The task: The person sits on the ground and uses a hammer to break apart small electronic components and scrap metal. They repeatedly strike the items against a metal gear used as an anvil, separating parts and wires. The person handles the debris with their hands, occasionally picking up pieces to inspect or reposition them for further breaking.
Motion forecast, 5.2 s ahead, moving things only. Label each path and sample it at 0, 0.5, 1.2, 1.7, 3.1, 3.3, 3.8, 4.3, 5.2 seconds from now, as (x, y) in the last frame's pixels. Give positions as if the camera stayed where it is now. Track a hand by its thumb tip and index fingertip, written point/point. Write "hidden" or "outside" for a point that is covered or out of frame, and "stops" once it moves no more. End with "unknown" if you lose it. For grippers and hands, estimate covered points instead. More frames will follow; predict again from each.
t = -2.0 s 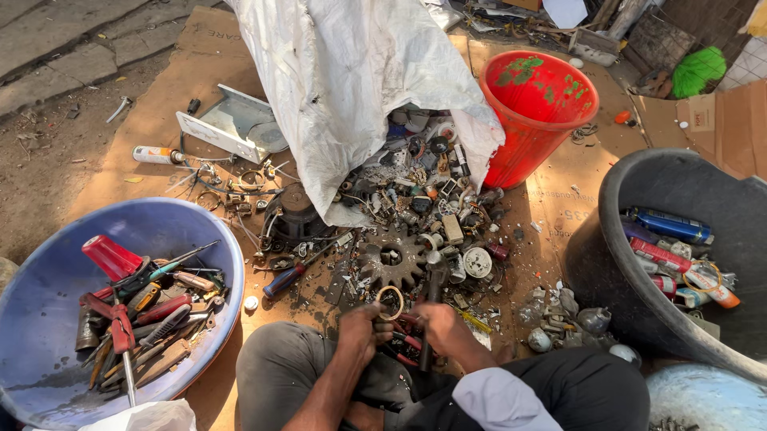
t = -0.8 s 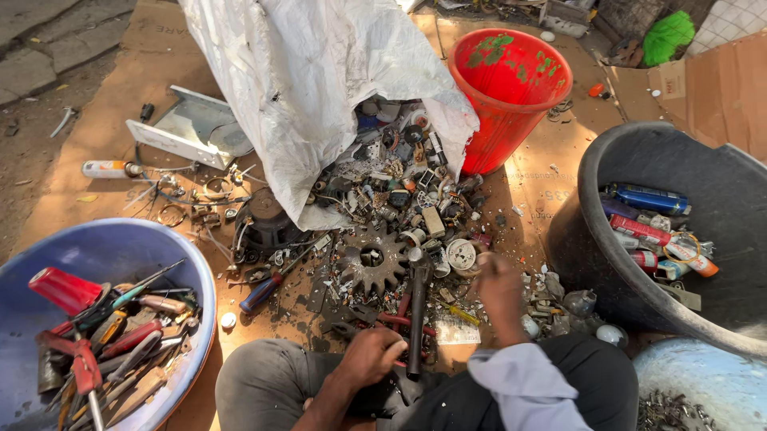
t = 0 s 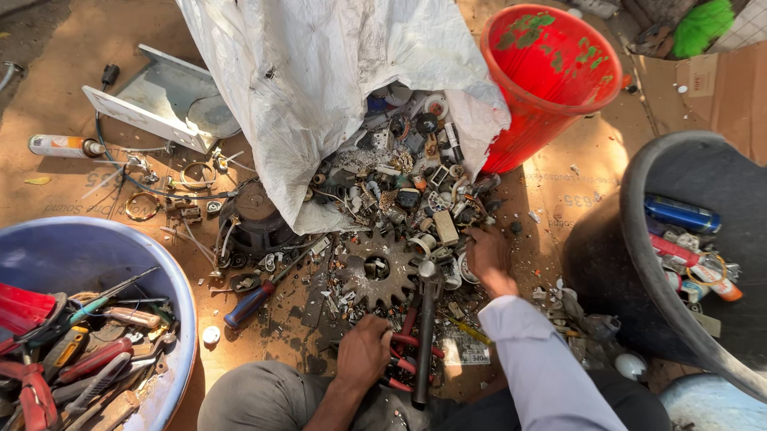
white plastic electrical part: hidden (476, 227) (402, 319) (375, 312) (359, 320) (355, 314) (371, 308) (360, 326) (366, 341)
short gold chain: hidden hidden hidden hidden hidden hidden (420, 327) (432, 321) (455, 307)
left hand: (390, 332)/(386, 326) (389, 326)/(382, 309) (401, 320)/(407, 321) (372, 313)/(378, 315) (358, 301)/(345, 295) (337, 294)/(333, 296) (359, 307)/(354, 285) (336, 304)/(362, 295) (358, 307)/(364, 322)
right hand: (471, 239)/(467, 229) (495, 231)/(492, 226) (432, 320)/(425, 312) (423, 319)/(416, 311) (403, 334)/(394, 334) (388, 347)/(381, 348) (439, 315)/(430, 314) (392, 356)/(381, 348) (486, 302)/(472, 301)

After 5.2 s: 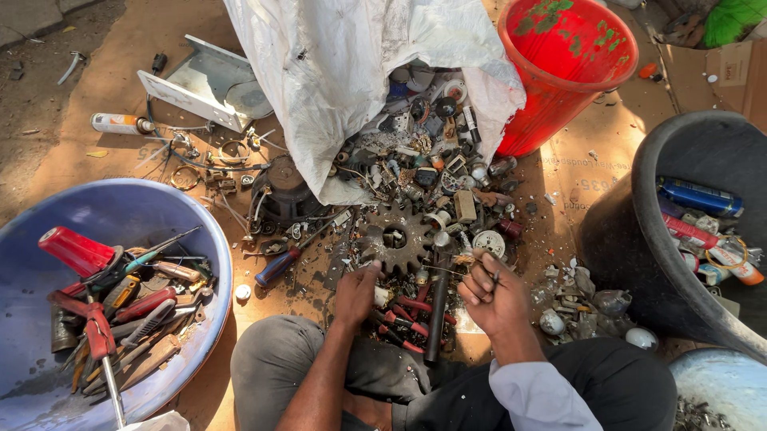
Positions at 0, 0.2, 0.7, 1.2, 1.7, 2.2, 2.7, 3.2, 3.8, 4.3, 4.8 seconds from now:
white plastic electrical part: (381, 296) (387, 315) (390, 321) (385, 318) (371, 303) (387, 322) (388, 316) hidden hidden hidden hidden
short gold chain: (463, 259) (451, 264) (416, 289) (411, 289) (455, 261) (446, 288) (419, 276) (412, 298) (429, 272) (440, 278) (434, 273)
small metal ring: hidden hidden hidden hidden hidden hidden (397, 282) (389, 282) (380, 283) (391, 282) (388, 275)
left hand: (375, 264)/(380, 281) (392, 280)/(383, 297) (409, 292)/(415, 288) (401, 279)/(403, 292) (364, 261)/(375, 276) (407, 283)/(411, 278) (389, 273)/(391, 276) (400, 299)/(398, 309) (381, 276)/(379, 278) (382, 276)/(380, 277) (378, 270)/(377, 272)
right hand: (491, 254)/(479, 253) (478, 259)/(467, 258) (434, 282)/(423, 276) (425, 284)/(421, 280) (470, 260)/(466, 258) (445, 269)/(441, 268) (430, 277)/(421, 271) (420, 285)/(415, 279) (445, 283)/(435, 264) (452, 275)/(449, 270) (448, 263)/(444, 258)

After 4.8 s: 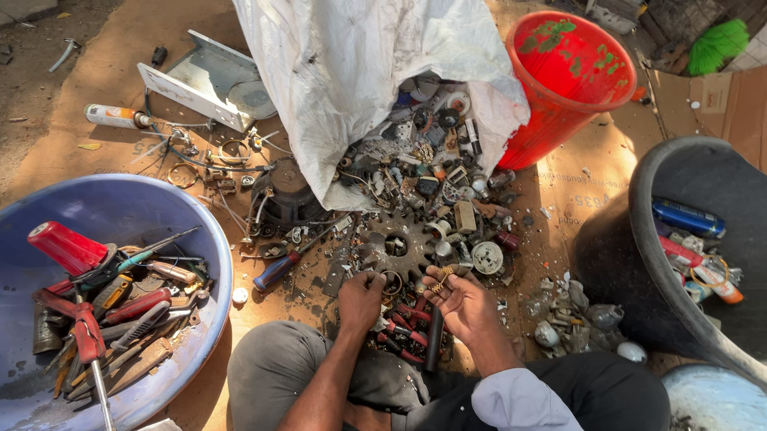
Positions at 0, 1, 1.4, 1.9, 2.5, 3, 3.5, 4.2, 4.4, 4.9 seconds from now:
white plastic electrical part: hidden (318, 274) (325, 274) (401, 329) (406, 357) (326, 307) (325, 294) (351, 288) (388, 298) (378, 274)
short gold chain: (439, 283) (278, 178) (351, 191) hidden hidden hidden hidden hidden hidden hidden
small metal ring: (391, 283) (300, 242) (310, 239) (393, 288) (414, 318) (306, 214) (304, 207) hidden hidden hidden
left hand: (381, 278)/(379, 279) (289, 245)/(298, 243) (299, 242)/(308, 238) (396, 282)/(403, 283) (403, 310)/(414, 316) (301, 279)/(300, 273) (302, 271)/(302, 264) (340, 276)/(340, 259) (376, 296)/(383, 269) (362, 281)/(368, 275)
right hand: (453, 274)/(449, 268) (286, 179)/(283, 174) (361, 192)/(359, 184) (514, 311)/(514, 295) (422, 328)/(421, 319) (315, 213)/(311, 222) (309, 211)/(306, 216) (352, 290)/(361, 267) (394, 316)/(394, 302) (433, 311)/(439, 299)

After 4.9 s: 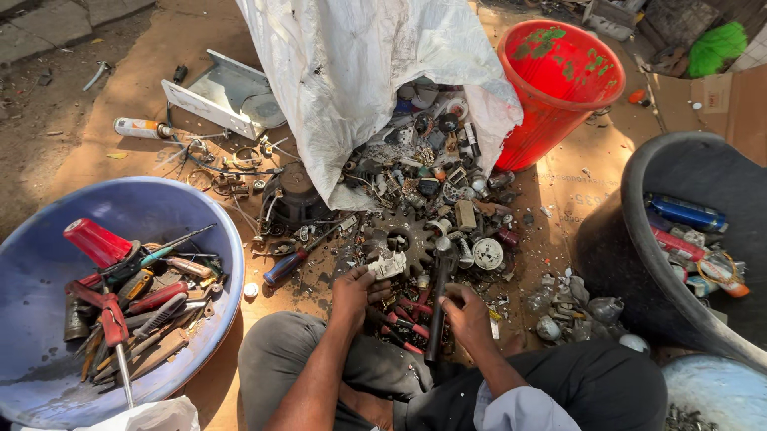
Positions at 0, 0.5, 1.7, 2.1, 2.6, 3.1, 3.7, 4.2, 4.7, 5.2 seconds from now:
white plastic electrical part: (387, 265) (457, 289) hidden hidden hidden hidden hidden hidden hidden hidden
small copper-colored component: hidden (354, 277) (409, 291) (409, 286) (404, 277) (397, 270) (390, 255) hidden hidden hidden
left hand: (372, 272)/(378, 267) (358, 263)/(360, 259) (403, 295)/(406, 287) (402, 289)/(406, 276) (400, 282)/(398, 273) (394, 273)/(391, 268) (379, 273)/(388, 261) (352, 239)/(345, 229) (327, 275)/(326, 277) (331, 278)/(330, 286)
right hand: (440, 298)/(446, 287) (454, 296)/(459, 281) (419, 292)/(411, 293) (422, 290)/(416, 283) (425, 284)/(422, 271) (420, 289)/(414, 286) (411, 297)/(407, 295) (406, 312)/(402, 295) (421, 306)/(428, 298) (420, 307)/(425, 301)

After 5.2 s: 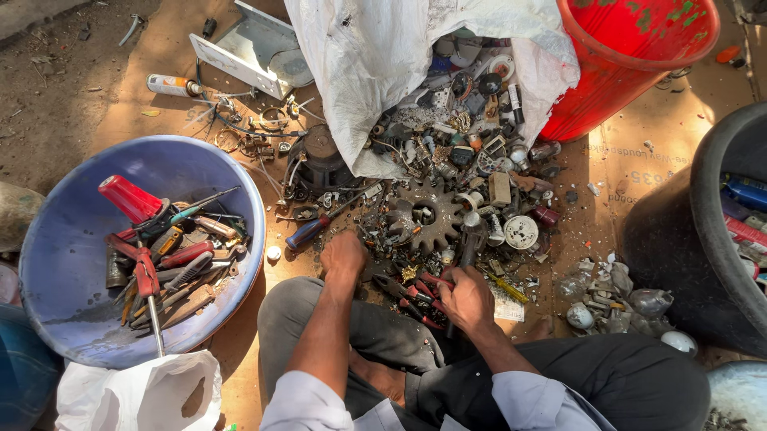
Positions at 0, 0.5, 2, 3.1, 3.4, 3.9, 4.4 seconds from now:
small copper-colored component: hidden hidden (420, 222) (420, 226) (419, 226) (421, 206) hidden
flat metal file: hidden hidden (454, 212) (441, 216) (440, 216) (440, 206) hidden
left hand: (355, 248)/(354, 255) (322, 249)/(314, 249) (410, 229)/(411, 235) (413, 230)/(411, 233) (413, 229)/(411, 231) (429, 211)/(436, 192) (437, 225)/(448, 209)
right hand: (443, 284)/(448, 279) (440, 286)/(446, 282) (442, 217)/(447, 212) (438, 220)/(442, 214) (436, 219)/(442, 219) (429, 215)/(437, 222) (454, 273)/(477, 252)

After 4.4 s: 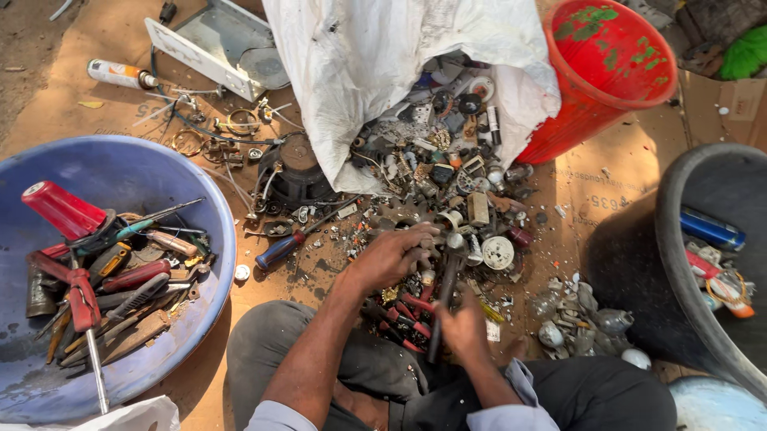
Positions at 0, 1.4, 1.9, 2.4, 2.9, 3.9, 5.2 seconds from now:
black-handled hammer: (446, 293) (505, 269) (522, 260) (492, 270) (477, 261) (477, 241) (476, 301)
left hand: (427, 253)/(439, 237) (431, 260)/(445, 256) (432, 248)/(440, 250) (427, 241)/(424, 244) (418, 241)/(439, 237) (435, 240)/(439, 231) (423, 234)/(423, 228)
right hand: (436, 298)/(459, 277) (492, 311)/(520, 266) (513, 314)/(528, 267) (489, 322)/(504, 273) (480, 302)/(489, 262) (483, 283)/(490, 239) (468, 325)/(472, 303)

